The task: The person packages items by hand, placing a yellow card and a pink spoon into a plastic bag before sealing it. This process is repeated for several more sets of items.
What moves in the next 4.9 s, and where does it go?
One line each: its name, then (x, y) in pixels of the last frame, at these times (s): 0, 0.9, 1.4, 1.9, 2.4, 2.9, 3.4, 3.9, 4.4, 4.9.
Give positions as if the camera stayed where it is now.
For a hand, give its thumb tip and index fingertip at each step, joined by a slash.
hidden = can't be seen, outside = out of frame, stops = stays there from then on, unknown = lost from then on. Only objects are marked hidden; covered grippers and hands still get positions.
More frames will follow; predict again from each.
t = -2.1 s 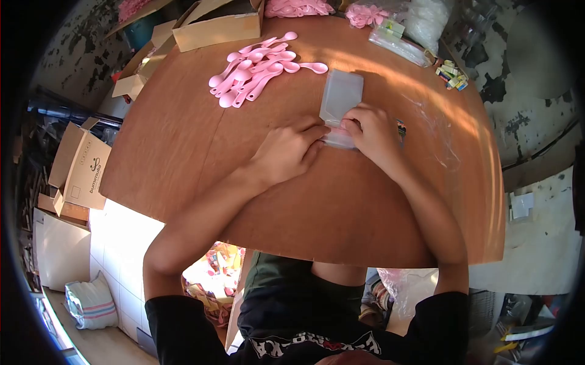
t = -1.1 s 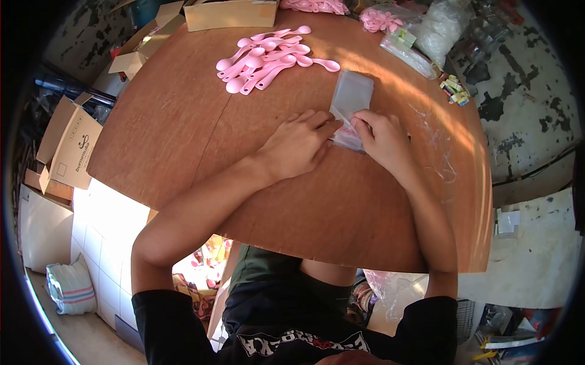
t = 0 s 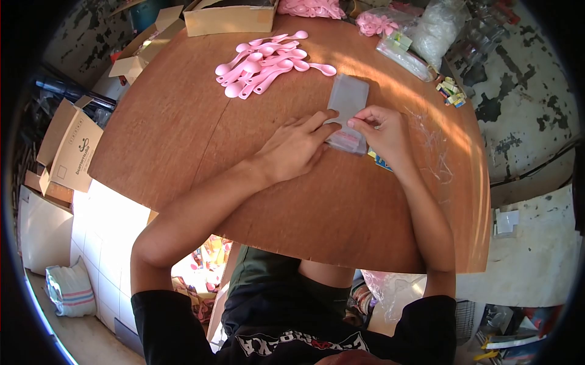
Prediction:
clear plastic bag: (347, 111) (343, 112) (320, 140) (334, 153) (323, 206) (317, 222) (330, 229) (351, 212) (352, 211) (340, 218)
yellow card with printed face: (381, 161) (381, 161) (390, 147) (395, 147) (418, 151) (377, 191) (370, 245) (378, 232) (410, 170) (374, 188)
left hand: (323, 148)/(337, 127) (323, 144)/(327, 126) (332, 141)/(337, 134) (321, 145)/(323, 127) (321, 166)/(308, 120) (341, 211)/(336, 152) (347, 203)/(351, 181) (373, 203)/(374, 167) (356, 212)/(363, 182) (352, 209)/(356, 183)
right hand: (351, 123)/(355, 121) (360, 113)/(361, 110) (389, 160)/(389, 139) (395, 170)/(397, 160) (441, 163)/(443, 156) (421, 183)/(421, 174) (391, 211)/(379, 216) (410, 196)/(398, 200) (448, 173)/(442, 160) (410, 180)/(413, 173)

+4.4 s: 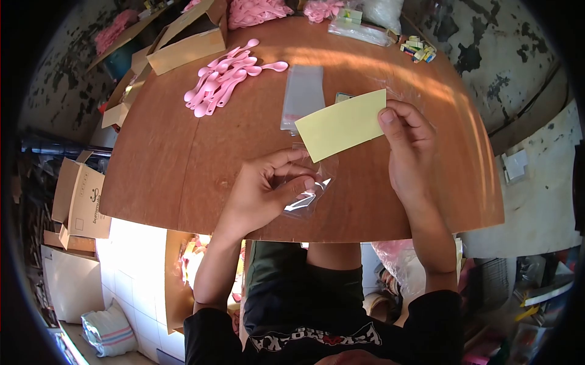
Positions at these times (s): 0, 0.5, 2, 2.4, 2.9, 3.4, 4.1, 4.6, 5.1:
clear plastic bag: (306, 182) (294, 190) (236, 192) (243, 188) (293, 189) (285, 200) (294, 205) (309, 212) (276, 198)
yellow card with printed face: (343, 125) (319, 154) (236, 221) (243, 217) (289, 219) (287, 227) hidden hidden (273, 224)
pink plastic spoon: (274, 66) (274, 66) (264, 65) (294, 59) (309, 122) (302, 169) (301, 205) (311, 216) (284, 194)
left hand: (308, 181)/(312, 153) (301, 179)/(303, 155) (248, 204)/(228, 167) (255, 198)/(237, 161) (305, 202)/(287, 160) (300, 198)/(295, 166) (285, 209)/(290, 190) (287, 216)/(296, 202) (244, 192)/(247, 166)
right hand: (384, 114)/(377, 104) (347, 135)/(350, 127) (266, 68)/(262, 63) (292, 63)/(286, 45) (301, 136)/(310, 95) (305, 160)/(304, 119) (307, 188)/(302, 179) (325, 177)/(323, 175) (410, 93)/(406, 92)

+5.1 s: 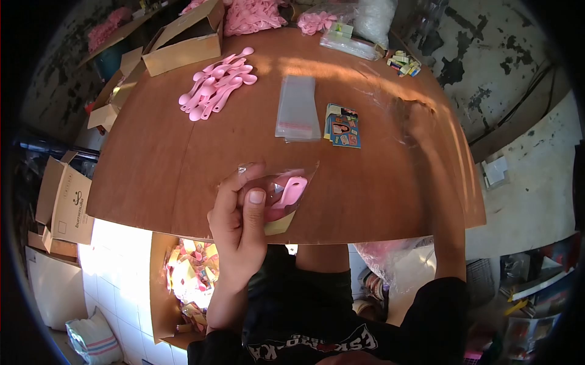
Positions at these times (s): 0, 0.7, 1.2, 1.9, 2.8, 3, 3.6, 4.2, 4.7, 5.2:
clear plastic bag: (283, 196) (328, 153) (292, 167) (286, 180) (281, 199) (280, 198) (242, 285) hidden hidden hidden
yellow card with printed face: (279, 222) (288, 210) (294, 201) (287, 202) (281, 211) (280, 210) (244, 293) hidden hidden hidden
pink plastic spoon: (289, 193) (332, 158) (302, 170) (294, 174) (289, 183) (288, 182) (246, 279) hidden hidden hidden
left hand: (254, 190)/(256, 166) (300, 197)/(255, 134) (304, 191)/(276, 139) (264, 169)/(265, 161) (251, 177)/(262, 172) (256, 179)/(263, 173) (234, 291)/(230, 262) (191, 275)/(186, 270) (192, 277)/(193, 276) (195, 281)/(197, 282)
right hand: (396, 105)/(392, 105) (347, 128)/(345, 120) (319, 132)/(306, 120) (307, 163)/(301, 156) (308, 180)/(297, 179) (306, 187)/(299, 180) (328, 73)/(325, 71) (340, 64)/(339, 61) (377, 73)/(372, 72) (400, 76)/(399, 78)

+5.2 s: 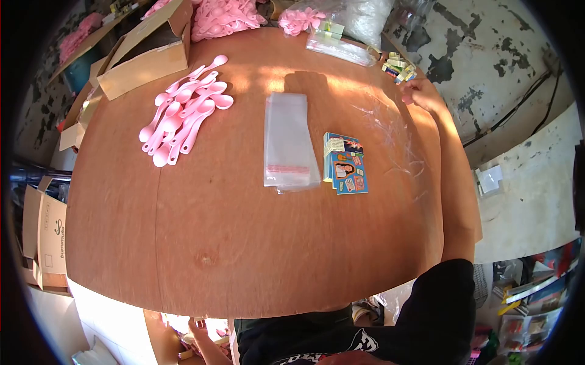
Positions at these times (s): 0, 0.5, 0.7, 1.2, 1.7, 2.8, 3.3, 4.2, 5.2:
clear plastic bag: (289, 141) (289, 141) (286, 141) (288, 142) (286, 254) (303, 251) (291, 268) (235, 283) (235, 279)
yellow card with printed face: (346, 164) (346, 164) (346, 164) (346, 164) (346, 164) (343, 230) (304, 284) (234, 315) (227, 308)
left hand: (190, 315)/(192, 315) (193, 316)/(189, 320) (180, 315)/(170, 321) (241, 290)/(242, 264) (275, 276)/(275, 247) (299, 274)/(291, 250) (307, 294)/(303, 270) (244, 307)/(208, 275) (240, 301)/(204, 264)
right hand: (404, 89)/(403, 91) (326, 142)/(323, 140) (296, 179)/(295, 169) (303, 170)/(300, 167) (340, 243)/(332, 227) (392, 235)/(394, 218) (336, 286)/(336, 275) (220, 173)/(211, 162) (219, 192)/(214, 159)

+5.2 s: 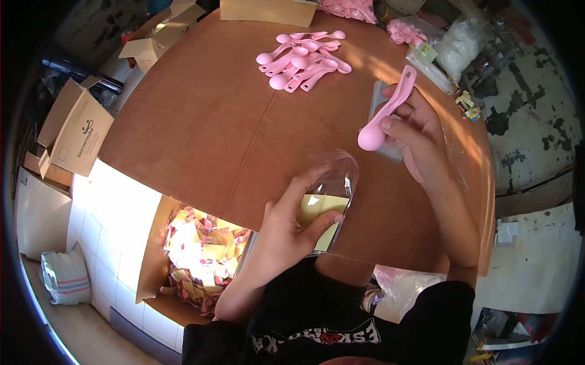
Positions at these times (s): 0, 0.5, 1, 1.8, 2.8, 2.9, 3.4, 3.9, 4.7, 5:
clear plastic bag: (327, 203) (377, 228) (394, 231) (396, 233) (403, 236) (403, 238) (411, 238) (413, 243) (423, 247) (419, 254)
yellow card with printed face: (321, 222) (362, 245) (377, 244) (379, 245) (383, 251) (383, 253) (386, 257) hidden hidden hidden
pink plastic spoon: (388, 109) (423, 179) (441, 204) (444, 204) (434, 223) (432, 225) (433, 229) (414, 245) (422, 257) (420, 259)
left hand: (340, 216)/(330, 169) (386, 246)/(383, 197) (399, 235)/(403, 199) (397, 230)/(393, 183) (405, 215)/(412, 203) (407, 214)/(410, 206) (412, 221)/(415, 213) (404, 234)/(412, 221) (404, 236)/(413, 217) (406, 241)/(415, 224)
right hand: (384, 116)/(382, 95) (422, 188)/(418, 175) (440, 212)/(436, 194) (443, 211)/(438, 198) (444, 218)/(463, 207) (442, 219)/(460, 209) (444, 221)/(457, 210) (428, 229)/(436, 222) (446, 241)/(454, 236) (432, 241)/(442, 235)

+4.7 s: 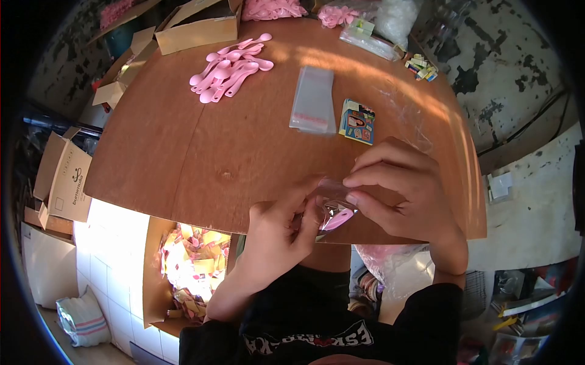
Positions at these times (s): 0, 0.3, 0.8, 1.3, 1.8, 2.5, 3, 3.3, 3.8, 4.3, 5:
clear plastic bag: (335, 208) (335, 217) (348, 215) (303, 190) (363, 164) (304, 164) (308, 173) (304, 186) (304, 186) (259, 264) hidden
yellow card with printed face: hidden hidden hidden (297, 215) (299, 206) (300, 197) (307, 195) (303, 198) (302, 197) (257, 271) hidden
pink plastic spoon: (337, 219) (337, 223) (343, 229) (310, 197) (365, 171) (312, 166) (312, 167) (309, 171) (308, 169) (264, 257) hidden
left hand: (313, 201)/(320, 178) (321, 207)/(325, 186) (322, 217)/(334, 190) (270, 184)/(277, 170) (304, 188)/(278, 140) (313, 189)/(299, 149) (284, 155)/(286, 150) (279, 160)/(281, 152) (276, 169)/(283, 165) (250, 271)/(250, 245) (296, 293)/(314, 273)
right hand: (360, 195)/(365, 186) (345, 199)/(350, 188) (401, 177)/(394, 175) (434, 113)/(434, 108) (395, 130)/(395, 116) (327, 150)/(321, 138) (327, 155)/(319, 146) (326, 161)/(319, 155) (324, 174)/(317, 167) (310, 189)/(304, 176) (319, 114)/(320, 114)

